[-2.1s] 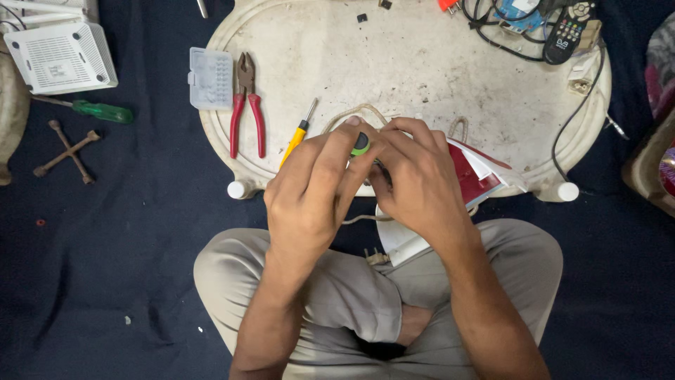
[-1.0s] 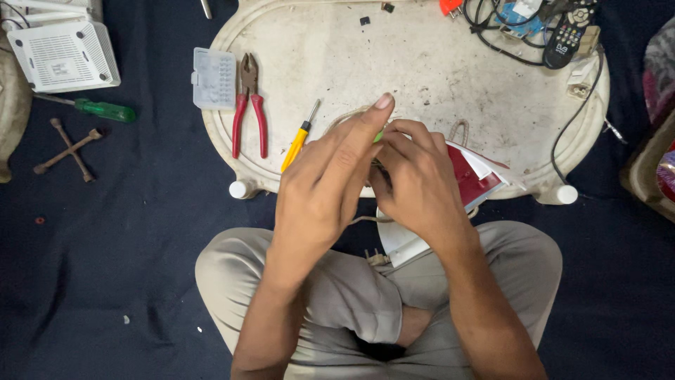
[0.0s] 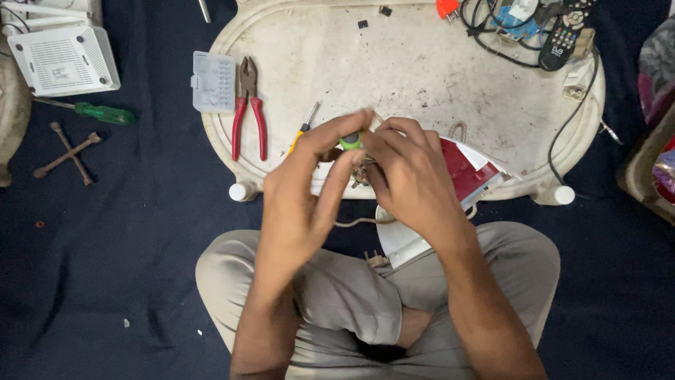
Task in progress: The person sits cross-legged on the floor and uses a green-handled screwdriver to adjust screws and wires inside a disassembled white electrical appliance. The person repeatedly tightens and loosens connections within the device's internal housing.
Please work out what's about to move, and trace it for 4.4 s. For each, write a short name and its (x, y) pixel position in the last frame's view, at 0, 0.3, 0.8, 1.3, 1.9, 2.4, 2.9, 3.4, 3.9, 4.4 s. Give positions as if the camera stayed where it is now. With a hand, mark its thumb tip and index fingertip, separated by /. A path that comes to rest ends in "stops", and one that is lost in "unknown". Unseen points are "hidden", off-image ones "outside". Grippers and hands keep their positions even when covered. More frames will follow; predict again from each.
light green screwdriver with black cap: (351, 142) (348, 133) (349, 139) (351, 141) (353, 128) (346, 122) (350, 109) (344, 108) stops
disassembled red and white electric iron: (457, 171) (457, 173) (454, 168) (456, 172) (455, 168) (452, 165) (451, 162) (443, 159) stops
left hand: (358, 155)/(354, 113) (352, 144)/(350, 108) (360, 149)/(344, 121) (362, 144)/(342, 117) (355, 143)/(359, 100) (346, 141)/(352, 101) (346, 126)/(359, 84) (341, 127)/(340, 82) (347, 136)/(337, 96) (343, 131)/(328, 97)
right hand: (365, 170)/(365, 140) (369, 172)/(361, 146) (368, 169)/(362, 148) (368, 161)/(364, 145) (351, 166)/(355, 141) (345, 155)/(357, 122) (350, 145)/(355, 119) (352, 148)/(353, 130) (347, 146)/(358, 127) (354, 152)/(351, 125)

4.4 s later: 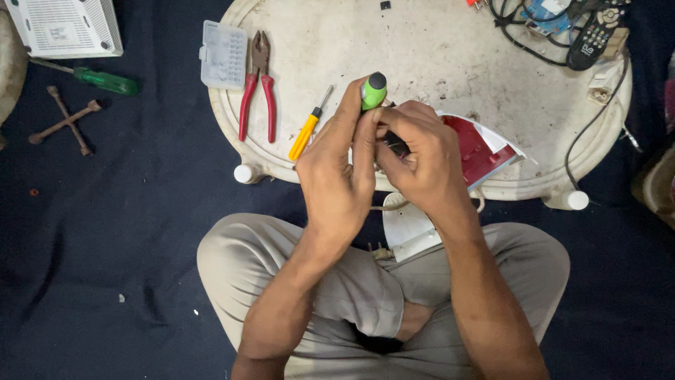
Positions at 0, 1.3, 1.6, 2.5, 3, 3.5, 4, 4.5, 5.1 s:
light green screwdriver with black cap: (371, 97) (388, 96) (384, 97) (381, 94) (380, 94) (382, 96) (403, 78) (411, 66) (424, 89)
disassembled red and white electric iron: (466, 151) (471, 151) (470, 149) (467, 139) (467, 136) (468, 137) (413, 137) (417, 125) (420, 128)
left hand: (370, 117)/(358, 81) (377, 125)/(386, 75) (376, 122)/(394, 95) (372, 115)/(371, 82) (373, 117)/(367, 89) (359, 123)/(358, 82) (374, 140)/(361, 117) (401, 123)/(364, 85) (380, 114)/(394, 108)
right hand: (375, 141)/(375, 113) (373, 118)/(378, 104) (371, 125)/(375, 102) (370, 116)/(377, 104) (374, 125)/(376, 110) (369, 117)/(370, 101) (377, 97)/(390, 67) (389, 82)/(401, 75) (404, 107)/(416, 94)

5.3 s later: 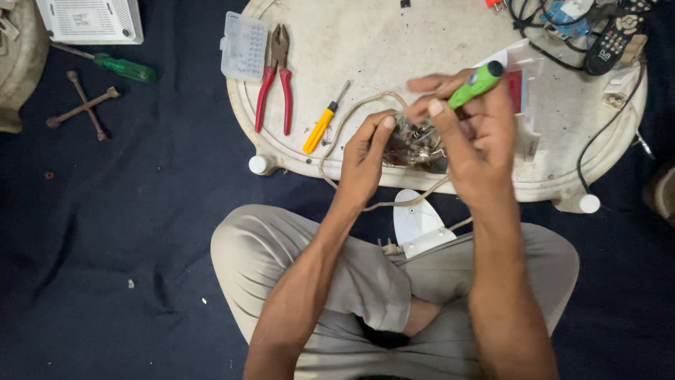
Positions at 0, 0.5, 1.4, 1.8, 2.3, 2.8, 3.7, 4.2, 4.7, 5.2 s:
light green screwdriver with black cap: (464, 94) (453, 127) (434, 123) (447, 104) (432, 111) (438, 128) (452, 123) (428, 125) (427, 125) (453, 127)
disassembled red and white electric iron: (437, 137) (475, 112) (471, 122) (477, 131) (428, 149) (477, 124) (425, 160) stops
left hand: (390, 124)/(400, 117) (388, 132)/(402, 126) (379, 136)/(393, 125) (385, 135)/(397, 128) (385, 133)/(397, 125) (381, 132)/(393, 123) (387, 136)/(402, 128) (388, 134)/(400, 126) stops
right hand: (432, 100)/(441, 84) (391, 100)/(432, 134) (379, 122)/(425, 143) (427, 102)/(419, 122) (424, 96)/(410, 80) (421, 94)/(415, 136) (396, 127)/(445, 149) (445, 101)/(436, 84) (442, 111)/(418, 121) (468, 93)/(447, 143)

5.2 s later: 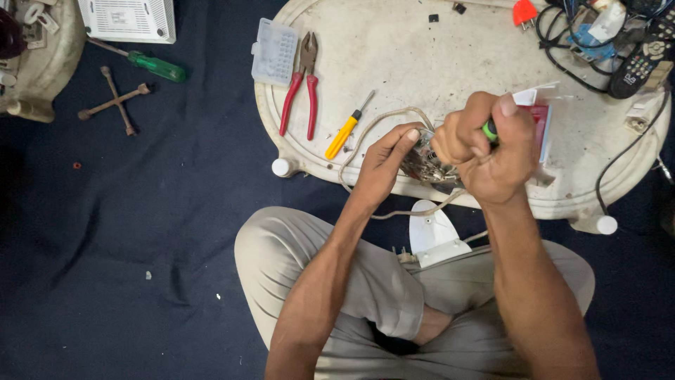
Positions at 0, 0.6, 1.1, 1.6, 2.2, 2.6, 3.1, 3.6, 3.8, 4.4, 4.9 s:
light green screwdriver with black cap: (488, 132) (459, 133) (455, 130) (470, 123) (470, 117) (463, 119) (454, 118) (457, 118) (463, 117) (463, 121) (467, 114)
disassembled red and white electric iron: (447, 165) (444, 162) (455, 157) (450, 158) (460, 157) (455, 159) (448, 161) stops
right hand: (507, 99)/(480, 147) (435, 141)/(476, 122) (468, 132)/(446, 102) (443, 131)/(458, 97) (467, 126)/(467, 100) (449, 133)/(467, 100) (441, 129)/(456, 104) (435, 126)/(459, 107) (445, 130)/(455, 104) (439, 133)/(461, 105) (442, 127)/(471, 105)

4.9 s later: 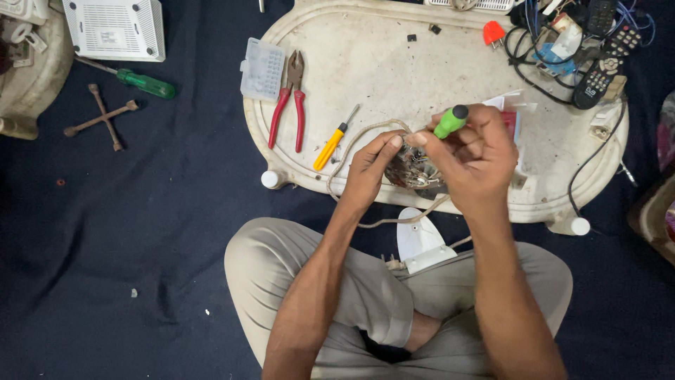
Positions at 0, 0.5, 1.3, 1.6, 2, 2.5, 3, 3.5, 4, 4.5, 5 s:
light green screwdriver with black cap: (447, 125) (456, 128) (444, 113) (451, 112) (450, 122) (439, 110) (454, 115) (454, 104) (450, 106) (452, 105) (453, 115)
disassembled red and white electric iron: (430, 170) (432, 169) (434, 164) (433, 163) (432, 163) (430, 165) (432, 163) (439, 165) stops
right hand: (425, 136)/(451, 116) (426, 137)/(453, 112) (425, 128)/(441, 110) (430, 132)/(440, 110) (429, 139)/(419, 116) (420, 130)/(447, 116) (424, 126)/(440, 112) (436, 127)/(426, 103) (442, 134)/(429, 114) (447, 128)/(456, 103) (428, 139)/(446, 112)

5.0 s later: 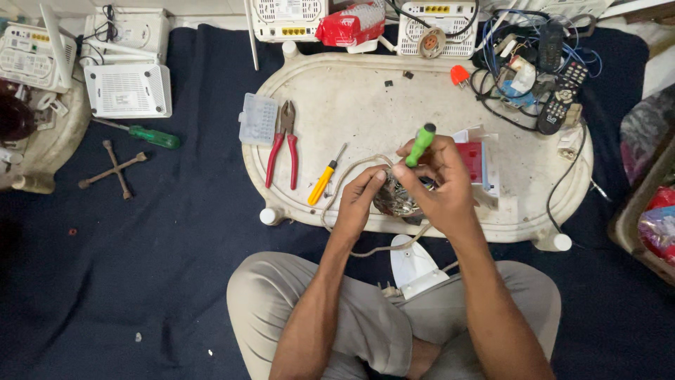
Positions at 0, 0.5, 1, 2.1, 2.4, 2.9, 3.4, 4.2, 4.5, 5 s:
left hand: (382, 176)/(391, 171) (385, 176)/(395, 175) (383, 174)/(393, 175) (383, 174)/(392, 174) (381, 176)/(392, 175) (380, 181)/(384, 171) (359, 186)/(364, 186) (382, 201)/(392, 192) stops
right hand: (400, 170)/(413, 147) (422, 160)/(417, 141) (417, 163)/(414, 144) (408, 174)/(408, 146) (407, 173)/(408, 146) (402, 170)/(403, 148) (407, 169)/(417, 142) (412, 168)/(416, 141) (404, 167)/(409, 156) (418, 159)/(420, 149)

